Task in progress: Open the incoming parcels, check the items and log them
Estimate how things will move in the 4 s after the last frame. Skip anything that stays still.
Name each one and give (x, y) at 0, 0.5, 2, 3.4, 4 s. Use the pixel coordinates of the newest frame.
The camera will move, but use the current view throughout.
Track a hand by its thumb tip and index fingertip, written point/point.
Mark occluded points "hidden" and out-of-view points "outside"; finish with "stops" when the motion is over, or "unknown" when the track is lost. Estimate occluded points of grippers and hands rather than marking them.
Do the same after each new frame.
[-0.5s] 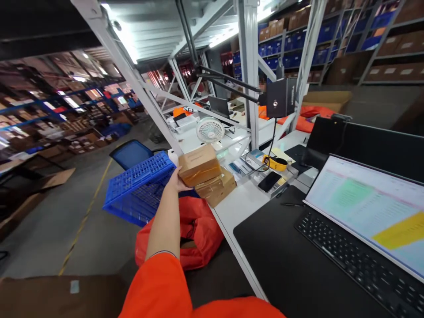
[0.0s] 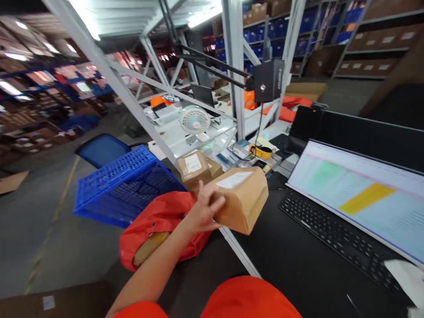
small brown cardboard box: (240, 198) (292, 279) (290, 269) (294, 272) (287, 268)
slim dark utility knife: (353, 305) (353, 305) (353, 305) (379, 309) (277, 253)
left hand: (222, 220)/(221, 200) (255, 271)/(270, 309) (261, 263)/(274, 236) (280, 278)/(290, 269) (278, 284)/(282, 280)

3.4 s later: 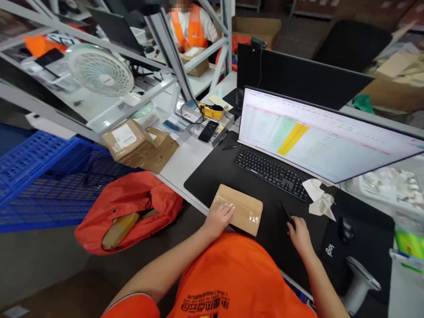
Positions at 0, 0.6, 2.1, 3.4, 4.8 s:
small brown cardboard box: (238, 209) (228, 210) (233, 211) (239, 205) (235, 217)
slim dark utility knife: (286, 213) (224, 201) (278, 216) stops
left hand: (228, 217)/(235, 208) (224, 222)/(228, 218) (229, 212)/(231, 210) (226, 222)/(233, 212) (248, 247)/(250, 239)
right hand: (289, 221)/(287, 217) (236, 207)/(228, 200) (236, 207)/(236, 192) (248, 198)/(242, 183) (247, 197)/(248, 184)

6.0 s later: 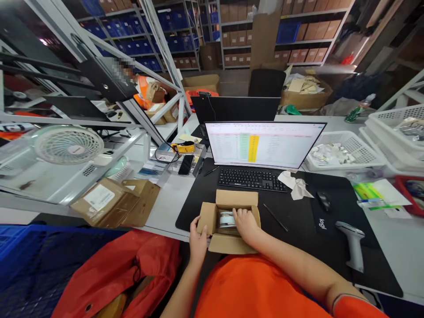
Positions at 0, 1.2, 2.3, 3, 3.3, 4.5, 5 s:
small brown cardboard box: (229, 222) (162, 206) stops
clear round zip case with light blue trim: (227, 219) (227, 225) (219, 219) (226, 224) (231, 226) (244, 223) (243, 218)
beige adhesive bra: hidden (238, 223) (225, 220) (228, 225) (233, 228) (240, 229) (282, 197)
left hand: (207, 224)/(199, 216) (221, 214)/(238, 217) (220, 210)/(217, 213) (227, 210)/(217, 215) (243, 227)/(220, 211) (243, 241)/(233, 211) (245, 228)/(230, 204)
right hand: (239, 220)/(233, 212) (245, 217)/(237, 227) (242, 225)/(242, 228) (244, 229)/(243, 229) (241, 215)/(241, 215) (241, 214)/(244, 211) (288, 200)/(284, 196)

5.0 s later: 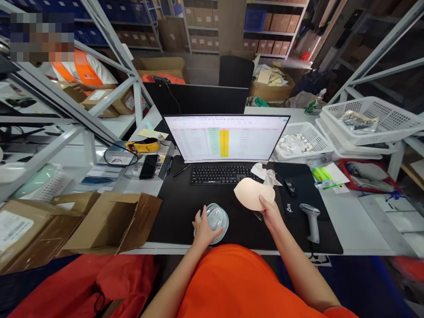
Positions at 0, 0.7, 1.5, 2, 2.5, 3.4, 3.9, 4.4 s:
clear round zip case with light blue trim: (215, 223) (195, 230) (195, 230) (195, 230) (195, 230) hidden hidden (214, 220)
beige adhesive bra: (254, 193) (223, 223) (223, 233) (218, 240) (212, 243) (206, 214) (208, 231) (213, 251)
left hand: (220, 229)/(204, 206) (210, 234)/(220, 214) (199, 233)/(233, 239) (199, 249)/(235, 248) (195, 276)/(236, 265) (215, 234)/(220, 226) (218, 233)/(217, 224) (215, 229)/(217, 232)
right hand: (260, 196)/(256, 192) (238, 203)/(236, 200) (237, 191)/(238, 190) (241, 199)/(234, 186) (219, 229)/(215, 210) (207, 201)/(209, 191) (216, 209)/(206, 197) (223, 252)/(209, 247)

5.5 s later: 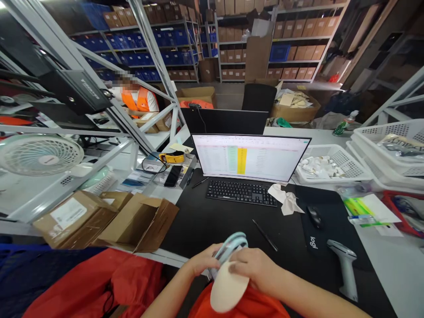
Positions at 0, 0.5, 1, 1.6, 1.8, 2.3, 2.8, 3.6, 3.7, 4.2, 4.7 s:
clear round zip case with light blue trim: (231, 249) (229, 259) (228, 251) (229, 269) (229, 290) (229, 285) (238, 253) (222, 248) (218, 243) stops
beige adhesive bra: (229, 286) (230, 262) (230, 248) (231, 266) (229, 286) (228, 288) (239, 256) (222, 246) (219, 243) stops
left hand: (226, 268)/(236, 252) (220, 264)/(233, 247) (207, 258)/(230, 235) (197, 277)/(231, 248) (208, 260)/(234, 252) (223, 269)/(243, 245) (228, 226)/(236, 214) (208, 233)/(207, 231) (206, 232)/(203, 231) (199, 245)/(196, 245) (204, 247)/(201, 248)
right hand: (235, 270)/(233, 273) (231, 263)/(224, 259) (252, 243)/(244, 237) (244, 256)/(240, 257) (241, 256)/(247, 267) (255, 252)/(258, 258) (237, 216)/(238, 210) (248, 231)/(248, 235) (261, 211)/(258, 210) (269, 198)/(268, 194) (268, 198)/(266, 194)

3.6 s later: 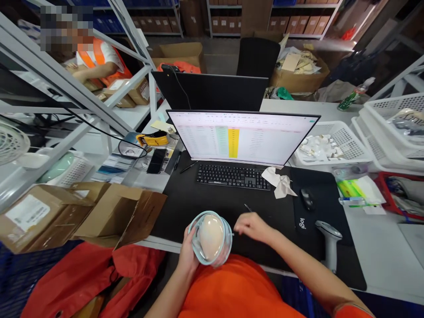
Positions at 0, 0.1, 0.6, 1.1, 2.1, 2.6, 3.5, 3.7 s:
clear round zip case with light blue trim: (211, 238) (208, 232) (210, 231) stops
left hand: (196, 227)/(195, 223) (194, 223)/(192, 221) (189, 234)/(186, 233) (194, 235)/(192, 234) (207, 216)/(206, 212) (207, 216)/(206, 212) (205, 221)/(199, 220) (204, 222)/(199, 220)
right hand: (238, 224)/(238, 227) (253, 199)/(250, 198) (262, 184)/(261, 179) (261, 184)/(259, 179) (301, 199)/(305, 193) stops

